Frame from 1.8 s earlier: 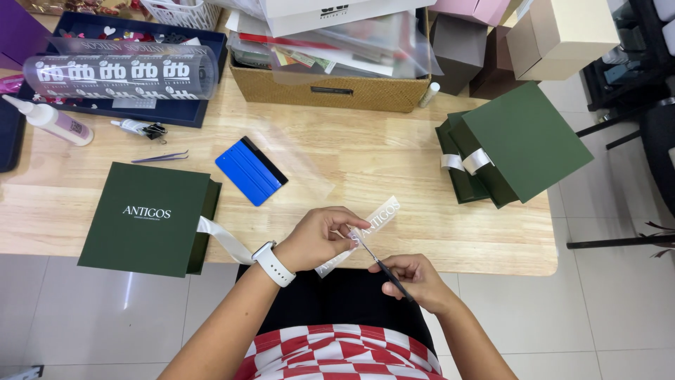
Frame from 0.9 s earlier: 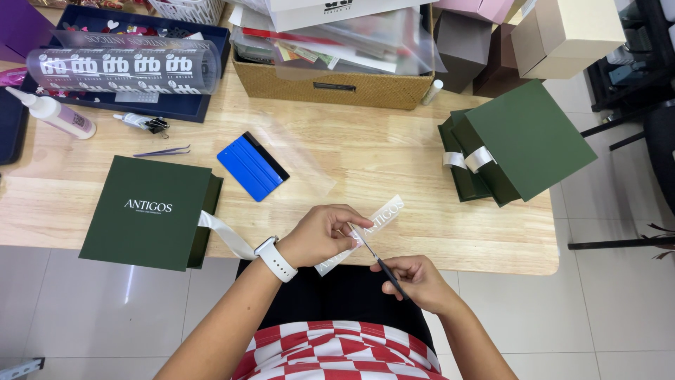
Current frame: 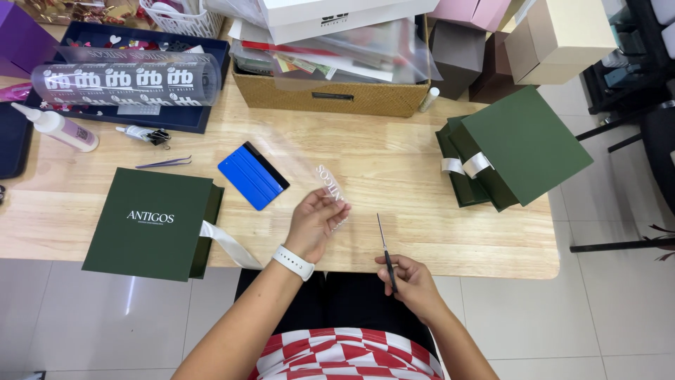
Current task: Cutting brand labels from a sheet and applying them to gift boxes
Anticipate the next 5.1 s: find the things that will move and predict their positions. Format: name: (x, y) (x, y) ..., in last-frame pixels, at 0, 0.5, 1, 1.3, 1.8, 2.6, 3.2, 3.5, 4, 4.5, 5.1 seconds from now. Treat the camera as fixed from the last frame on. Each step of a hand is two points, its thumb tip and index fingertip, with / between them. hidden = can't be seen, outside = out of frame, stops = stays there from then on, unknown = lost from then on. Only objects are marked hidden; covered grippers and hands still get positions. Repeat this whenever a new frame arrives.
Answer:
black-handled scissors: (387, 256) (378, 243) (379, 236) (378, 235) (378, 236) (383, 243) (406, 264) stops
clear ANTIGOS label: (330, 185) (347, 211) (350, 212) (350, 211) (350, 212) (361, 215) (363, 224) (365, 231) (373, 225) stops
left hand: (343, 204)/(333, 192) (366, 205)/(364, 207) (370, 204)/(365, 206) (370, 200)/(372, 206) (371, 199)/(374, 206) (379, 213)/(377, 217) (381, 227)/(379, 227) (389, 239)/(386, 238) (381, 244)/(375, 229) stops
right hand: (379, 272)/(374, 263) (372, 260)/(362, 245) (371, 255)/(363, 239) (367, 250)/(362, 240) (369, 250)/(364, 240) (372, 257)/(369, 247) (409, 280)/(391, 274) (404, 283)/(389, 270) (400, 287)/(388, 272) (398, 285)/(385, 270) (407, 282)/(388, 271)

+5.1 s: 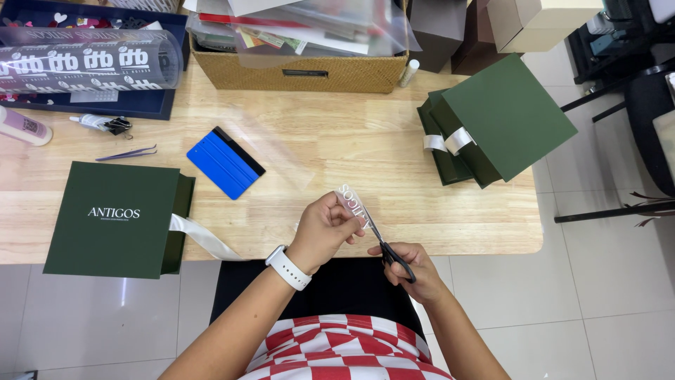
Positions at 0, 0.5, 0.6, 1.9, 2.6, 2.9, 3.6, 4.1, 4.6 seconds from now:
black-handled scissors: (384, 246) (385, 248) (385, 248) (377, 241) (371, 243) (378, 241) (387, 234) (373, 249) (372, 244)
clear ANTIGOS label: (354, 208) (354, 209) (355, 209) (355, 222) (353, 221) (352, 221) (335, 216) (348, 199) (354, 203)
left hand: (359, 223)/(356, 213) (361, 224)/(356, 213) (359, 222)/(355, 213) (363, 220)/(354, 223) (362, 221)/(351, 223) (358, 219)/(348, 220) (344, 223)/(339, 218) (348, 209)/(343, 196) (354, 212)/(350, 203)
right hand: (390, 264)/(372, 254) (388, 269)/(374, 254) (388, 268)/(374, 254) (388, 258)/(362, 248) (366, 255)/(355, 247) (373, 250)/(362, 244) (377, 247)/(374, 239) (373, 268)/(360, 256) (371, 263)/(358, 248)

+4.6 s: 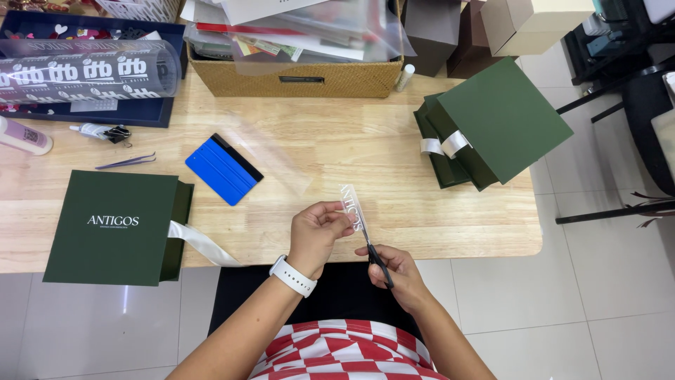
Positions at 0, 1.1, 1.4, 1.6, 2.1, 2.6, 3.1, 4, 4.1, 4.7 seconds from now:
clear ANTIGOS label: (352, 208) (354, 208) (354, 208) (355, 206) (360, 217) (364, 221) (367, 225) (362, 224) (362, 224) (337, 162)
left hand: (352, 217)/(348, 208) (355, 215)/(350, 209) (355, 215)/(350, 209) (355, 214)/(350, 207) (356, 210)/(356, 215) (362, 215)/(361, 218) (366, 218)/(367, 222) (359, 226)/(355, 217) (357, 226)/(354, 217) (329, 166)/(330, 164)
right hand: (369, 267)/(357, 253) (374, 267)/(360, 250) (373, 268)/(360, 251) (371, 269)/(361, 250) (374, 267)/(361, 251) (375, 265)/(365, 248) (369, 257)/(366, 245) (369, 249)/(362, 250) (370, 249)/(363, 250) (384, 260)/(363, 263)

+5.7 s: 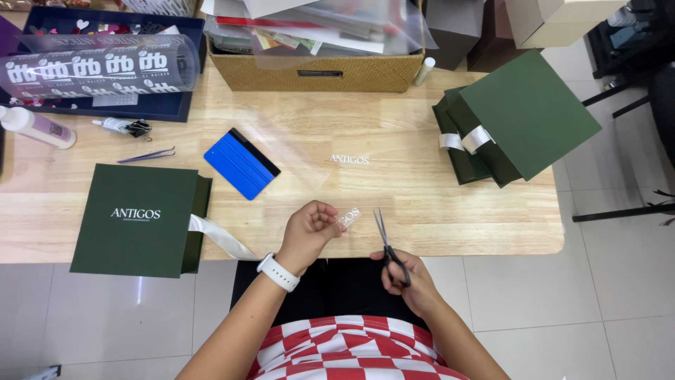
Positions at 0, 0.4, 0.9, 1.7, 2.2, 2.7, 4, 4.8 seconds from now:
clear ANTIGOS label: (346, 221) (355, 233) (353, 232) (356, 233) (369, 240) (378, 245) (370, 238) (372, 232)
left hand: (344, 227)/(336, 215) (355, 236)/(351, 220) (354, 235)/(348, 221) (361, 227)/(358, 223) (372, 230)/(368, 231) (376, 232)/(372, 235) (370, 226)/(367, 227) (374, 224)/(373, 221)
right hand: (389, 265)/(372, 257) (380, 280)/(364, 261) (380, 277)/(363, 260) (385, 272)/(364, 259) (414, 257)/(372, 258) (402, 260)/(367, 255) (391, 262)/(371, 252) (394, 254)/(378, 248)

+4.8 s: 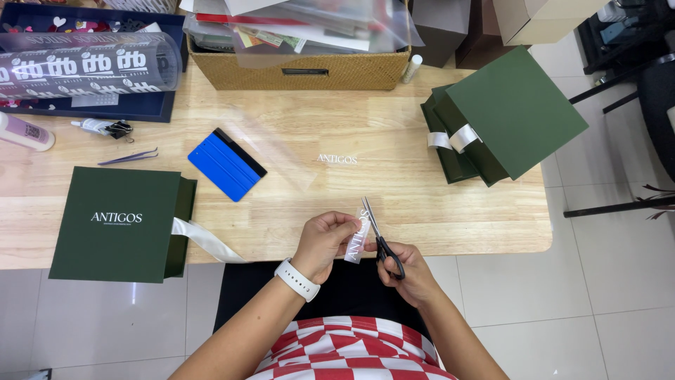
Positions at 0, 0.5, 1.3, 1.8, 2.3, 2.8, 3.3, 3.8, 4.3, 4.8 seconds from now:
black-handled scissors: (380, 240) (380, 239) (386, 227) (374, 220) (367, 239) (368, 238) (368, 240) stops
clear ANTIGOS label: (359, 234) (357, 231) (337, 237) (339, 205) (345, 199) (344, 201) (346, 202) (347, 203) (353, 213) (357, 218)
left hand: (362, 224)/(362, 222) (362, 229)/(358, 220) (339, 240)/(345, 215) (343, 218)/(346, 219) (350, 210)/(352, 215) (350, 210)/(351, 214) (350, 211)/(351, 215) (351, 213)/(352, 216) (348, 207)/(349, 209) (354, 213)/(355, 214)
right hand: (383, 255)/(367, 248) (378, 252)/(367, 248) (360, 247)/(365, 233) (352, 236)/(358, 223) (358, 259)/(355, 246) stops

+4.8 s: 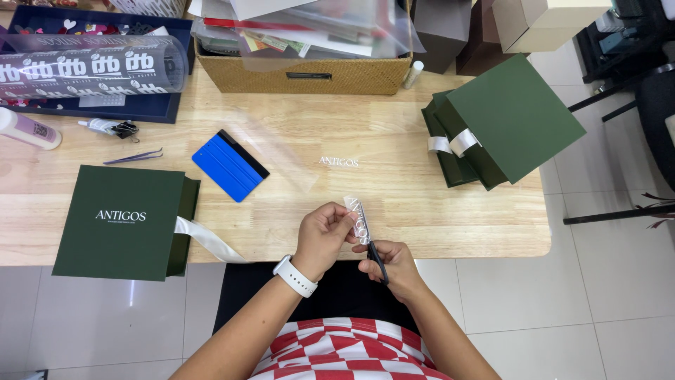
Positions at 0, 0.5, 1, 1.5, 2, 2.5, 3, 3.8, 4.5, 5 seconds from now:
clear ANTIGOS label: (358, 221) (359, 221) (363, 233) (360, 233) (347, 244) (348, 243) (351, 223) (338, 213) (337, 196) (340, 195)
left hand: (355, 215)/(355, 217) (355, 215)/(355, 216) (356, 214)/(357, 216) (358, 218)/(361, 218) (355, 224)/(358, 225) (357, 224)/(359, 225) (360, 221)/(361, 214) (343, 219)/(340, 216) (341, 208)/(336, 193) (345, 206)/(339, 194)
right hand: (356, 264)/(356, 251) (356, 266)/(358, 251) (356, 266)/(358, 253) (352, 262)/(356, 253) (364, 271)/(364, 257) (364, 270)/(364, 257) (360, 252)/(362, 247) (355, 239)/(357, 245) (353, 260)/(355, 248) (348, 259)/(351, 247)

